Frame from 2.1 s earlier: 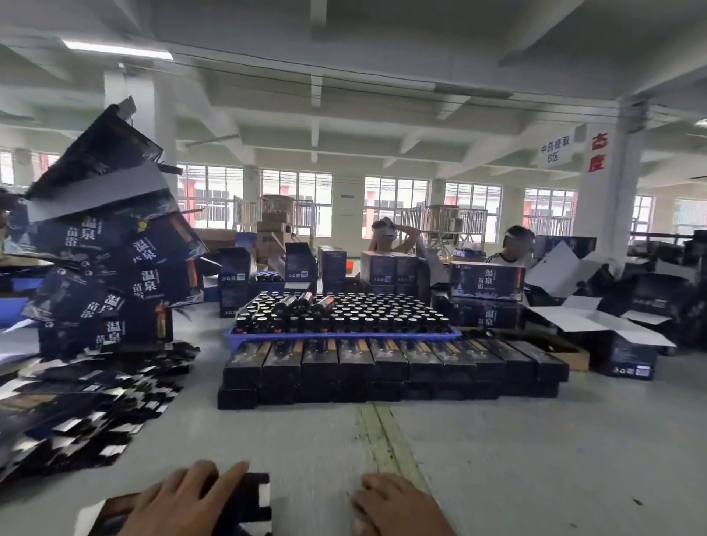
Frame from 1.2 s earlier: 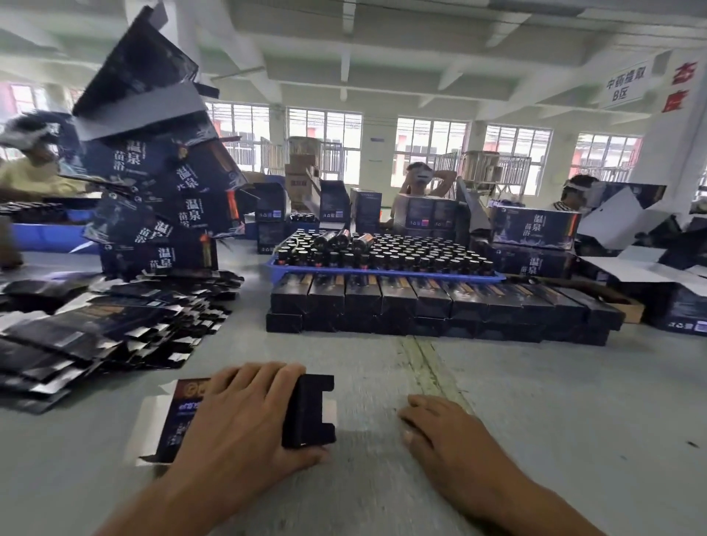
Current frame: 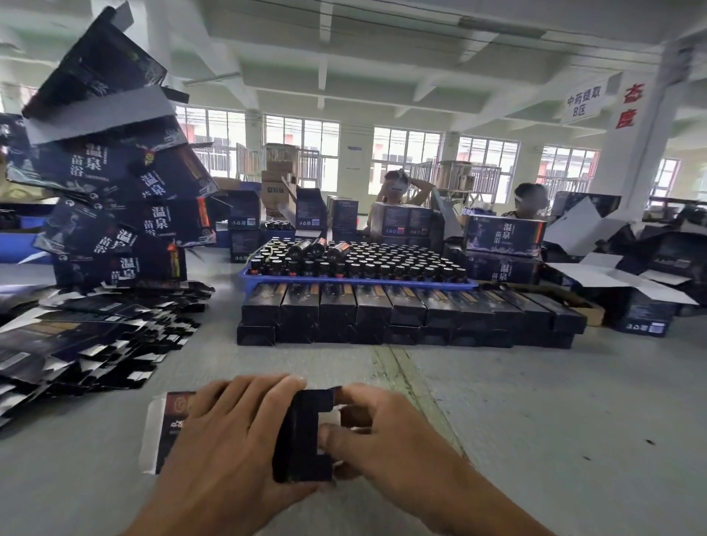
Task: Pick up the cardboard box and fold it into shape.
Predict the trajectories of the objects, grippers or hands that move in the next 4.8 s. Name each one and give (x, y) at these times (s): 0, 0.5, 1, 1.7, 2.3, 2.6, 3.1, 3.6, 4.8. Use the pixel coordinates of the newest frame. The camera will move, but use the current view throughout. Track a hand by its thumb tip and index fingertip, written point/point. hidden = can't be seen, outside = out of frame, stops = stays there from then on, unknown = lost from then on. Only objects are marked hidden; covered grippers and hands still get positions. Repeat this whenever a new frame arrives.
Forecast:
small dark printed cardboard box: (249, 433) (272, 442) (271, 439) (271, 435) (293, 407) (296, 409) (293, 414) (279, 412) (295, 414)
left hand: (339, 473)/(299, 384) (353, 485)/(325, 380) (345, 474)/(320, 373) (331, 483)/(330, 387) (312, 461)/(326, 385) (303, 466)/(321, 402) (301, 469)/(323, 419) (296, 461)/(321, 401) (300, 473)/(324, 392)
right hand: (314, 427)/(307, 408) (341, 433)/(337, 397) (332, 436)/(335, 390) (338, 432)/(336, 382) (350, 408)/(344, 367) (351, 414)/(351, 367) (354, 420)/(336, 386) (308, 480)/(323, 380) (349, 416)/(345, 382)

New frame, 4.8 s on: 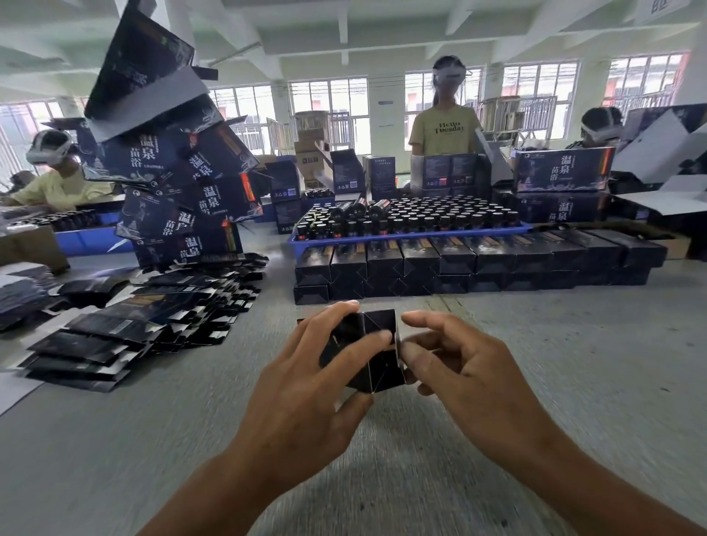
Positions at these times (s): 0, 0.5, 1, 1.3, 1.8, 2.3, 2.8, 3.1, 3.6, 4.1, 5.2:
small dark printed cardboard box: (356, 349) (368, 357) (371, 356) (373, 360) (372, 328) (380, 367) (381, 372) (381, 375) (383, 382) stops
left hand: (366, 401)/(381, 329) (383, 399)/(371, 307) (391, 396)/(374, 307) (387, 401)/(384, 312) (344, 328)/(311, 290) (370, 362)/(356, 323) (358, 346)/(342, 292) (355, 349)/(360, 307) (347, 331)/(361, 315) (347, 332)/(364, 322) (360, 346)/(361, 318)
right hand: (406, 348)/(399, 317) (399, 353)/(395, 344) (403, 349)/(397, 343) (396, 361)/(396, 320) (405, 395)/(399, 349) (415, 349)/(418, 298) (414, 342)/(420, 285) (419, 340)/(401, 291) (417, 337)/(415, 306) (428, 327)/(413, 297) (424, 330)/(403, 320)

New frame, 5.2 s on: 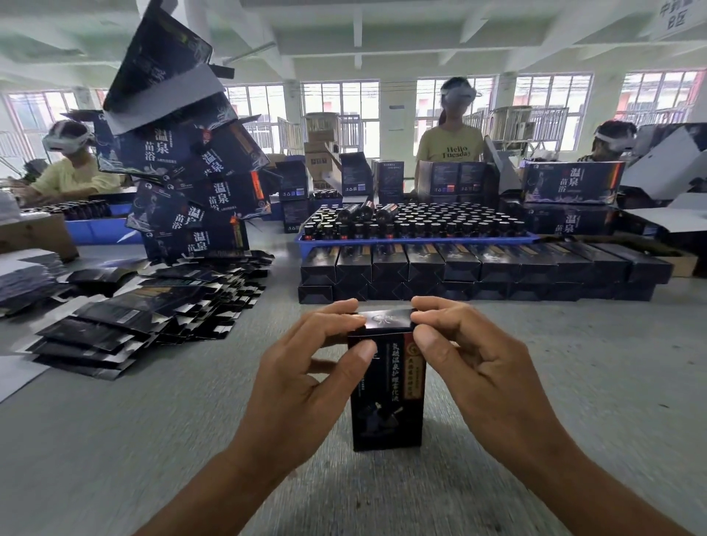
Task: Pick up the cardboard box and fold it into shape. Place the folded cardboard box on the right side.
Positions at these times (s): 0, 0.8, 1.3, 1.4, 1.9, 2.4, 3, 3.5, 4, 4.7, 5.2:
small dark printed cardboard box: (388, 384) (365, 356) (367, 353) (367, 353) (371, 354) hidden hidden hidden hidden hidden hidden
small dark printed cardboard box: (116, 318) (116, 318) (116, 318) (116, 318) (116, 318) (116, 318) (116, 318) (116, 318) (116, 318) (116, 318) (207, 345)
left hand: (364, 347)/(366, 319) (333, 335)/(325, 315) (342, 337)/(330, 313) (342, 337)/(337, 308) (341, 337)/(346, 297) unknown
right hand: (428, 334)/(407, 323) (360, 417)/(389, 319) (346, 430)/(394, 315) (348, 428)/(395, 315) (354, 421)/(396, 316) unknown

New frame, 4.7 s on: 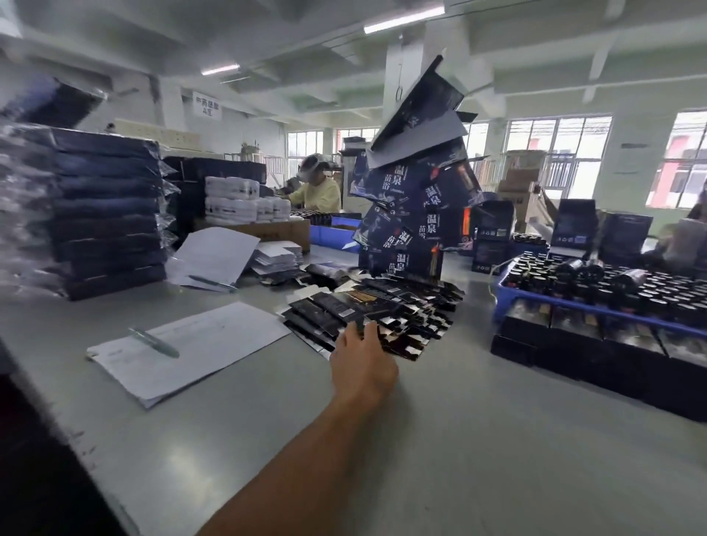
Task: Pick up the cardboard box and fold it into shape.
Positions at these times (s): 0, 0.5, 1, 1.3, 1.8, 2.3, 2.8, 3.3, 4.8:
small dark printed cardboard box: (337, 308) (404, 361) (518, 450) outside (637, 535) (632, 489) (636, 477) (656, 489) (648, 474)

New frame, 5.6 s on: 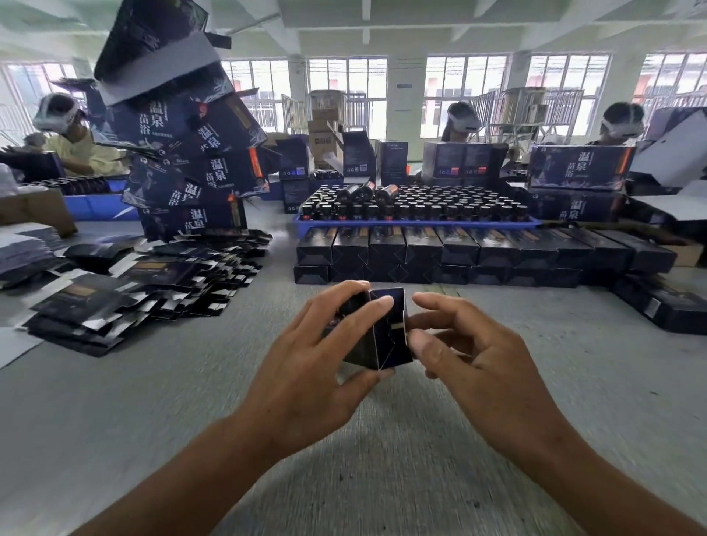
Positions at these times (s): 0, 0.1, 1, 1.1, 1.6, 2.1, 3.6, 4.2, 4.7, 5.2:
small dark printed cardboard box: (365, 327) (370, 329) (387, 336) (385, 336) (361, 320) (374, 330) (392, 357) (392, 360) stops
left hand: (379, 375)/(382, 297) (392, 377)/(379, 282) (417, 384)/(393, 286) (416, 382)/(390, 285) (378, 372)/(403, 296) (350, 305)/(341, 269) (356, 317)/(374, 295) (361, 316)/(374, 304) (359, 312)/(371, 303) (366, 309)/(363, 293)
right hand: (414, 335)/(412, 296) (414, 340)/(412, 303) (417, 332)/(417, 323) (415, 332)/(416, 320) (408, 334)/(430, 283) (384, 363)/(394, 336) (434, 328)/(421, 281) (437, 327)/(442, 267) (439, 326)/(426, 291) (442, 319)/(428, 293)

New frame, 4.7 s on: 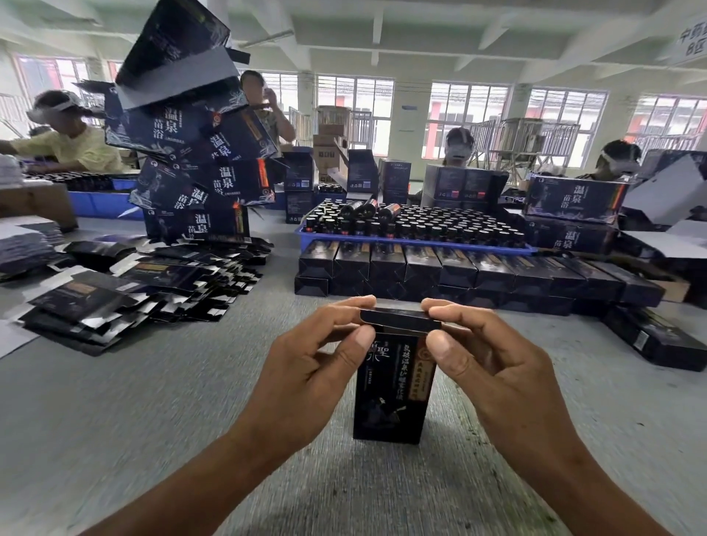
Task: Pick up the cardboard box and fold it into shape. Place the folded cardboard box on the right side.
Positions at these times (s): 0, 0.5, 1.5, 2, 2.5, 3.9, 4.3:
small dark printed cardboard box: (394, 379) (395, 380) (385, 354) (467, 297) hidden hidden hidden
left hand: (364, 328)/(375, 319) (372, 325)/(369, 309) (366, 344)/(351, 298) unknown
right hand: (441, 346)/(430, 312) (444, 340)/(432, 314) (379, 396)/(406, 308) (469, 334)/(487, 310) unknown

